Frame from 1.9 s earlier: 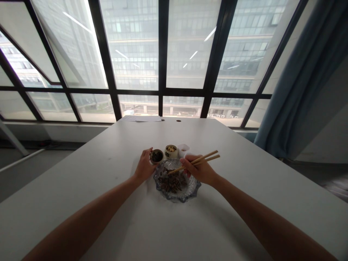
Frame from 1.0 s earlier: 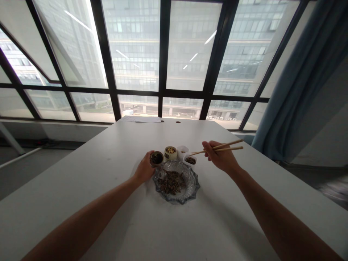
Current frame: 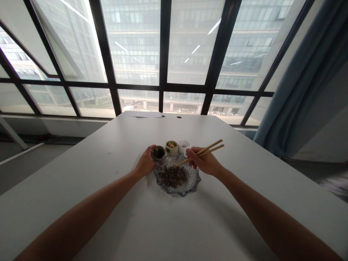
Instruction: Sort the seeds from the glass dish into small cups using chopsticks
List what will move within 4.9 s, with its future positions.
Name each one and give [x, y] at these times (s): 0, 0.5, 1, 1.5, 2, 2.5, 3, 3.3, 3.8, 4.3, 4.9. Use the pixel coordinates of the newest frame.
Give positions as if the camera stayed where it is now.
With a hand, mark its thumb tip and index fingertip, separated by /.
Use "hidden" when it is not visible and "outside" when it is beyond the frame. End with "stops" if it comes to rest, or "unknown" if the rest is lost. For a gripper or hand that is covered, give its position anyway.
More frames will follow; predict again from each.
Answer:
pair of wooden chopsticks: [198, 155] [194, 158] [192, 160] [199, 151] [189, 162] [193, 162] [197, 166] [211, 165] [214, 171] [208, 169] [205, 175]
right hand: [187, 150]/[189, 160] [181, 152]/[184, 162] [179, 157]/[182, 165] [198, 141]/[192, 150] [177, 156]/[176, 161] [180, 159]/[186, 170] [181, 163]/[188, 174] [199, 157]/[197, 171] [200, 166]/[203, 178] [197, 165]/[196, 171] [192, 174]/[191, 176]

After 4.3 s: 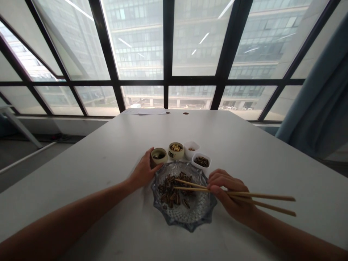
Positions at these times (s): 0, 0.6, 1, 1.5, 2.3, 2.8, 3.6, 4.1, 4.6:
pair of wooden chopsticks: [229, 194] [225, 204] [225, 188] [224, 183] [275, 167] [236, 188] [223, 177] stops
right hand: [211, 185]/[210, 194] [204, 200]/[201, 201] [212, 177]/[207, 185] [214, 174]/[207, 181] [253, 150]/[237, 163] [210, 183]/[211, 191] [216, 165]/[213, 176] stops

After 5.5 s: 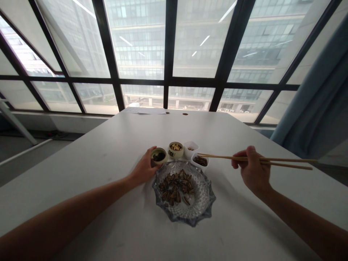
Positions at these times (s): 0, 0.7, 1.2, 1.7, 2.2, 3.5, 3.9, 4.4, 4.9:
pair of wooden chopsticks: [254, 160] [239, 189] [236, 187] [221, 177] [218, 174] [214, 152] [225, 176] [221, 181] [218, 171]
right hand: [249, 146]/[235, 158] [212, 185]/[224, 201] [210, 180]/[218, 194] [214, 165]/[210, 176] [214, 163]/[210, 174] [204, 140]/[197, 154] [209, 167]/[209, 183] [204, 175]/[206, 187] [210, 161]/[205, 173]

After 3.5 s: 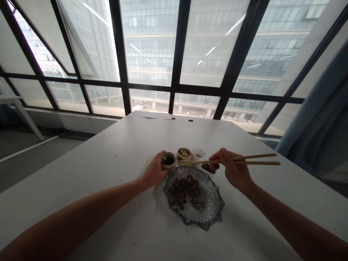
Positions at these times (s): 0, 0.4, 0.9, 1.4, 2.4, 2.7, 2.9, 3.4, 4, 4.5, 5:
pair of wooden chopsticks: [228, 161] [238, 184] [233, 188] [231, 179] [229, 172] [235, 174] [235, 173] [217, 163] [233, 182] [227, 194] [227, 175]
right hand: [220, 149]/[210, 161] [222, 174]/[221, 189] [217, 181]/[218, 193] [223, 168]/[217, 180] [229, 161]/[220, 170] [231, 163]/[221, 171] [231, 162]/[222, 170] [211, 154]/[203, 164] [224, 170]/[216, 181] [213, 185]/[211, 196] [227, 163]/[219, 173]

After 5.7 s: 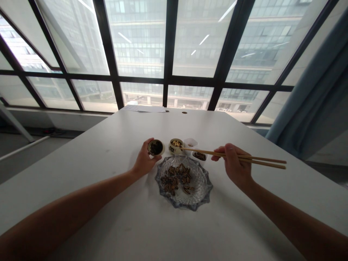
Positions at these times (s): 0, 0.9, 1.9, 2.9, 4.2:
pair of wooden chopsticks: [232, 156] [224, 156] [220, 167] stops
right hand: [226, 144]/[215, 152] [217, 143]/[213, 157] [206, 159]/[203, 171] [210, 154]/[206, 172] [201, 161]/[201, 171]

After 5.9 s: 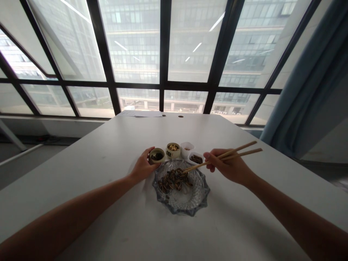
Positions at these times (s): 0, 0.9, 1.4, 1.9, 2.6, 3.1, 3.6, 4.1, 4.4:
pair of wooden chopsticks: [221, 159] [213, 156] [244, 145] [220, 162] [217, 164] [234, 146] [233, 153] [223, 164] [215, 174]
right hand: [203, 154]/[207, 166] [208, 145]/[206, 156] [225, 136]/[224, 151] [201, 160]/[205, 170] [200, 161]/[203, 172] [225, 135]/[222, 148] [221, 141]/[220, 158] [203, 159]/[203, 174] [196, 168]/[198, 179]

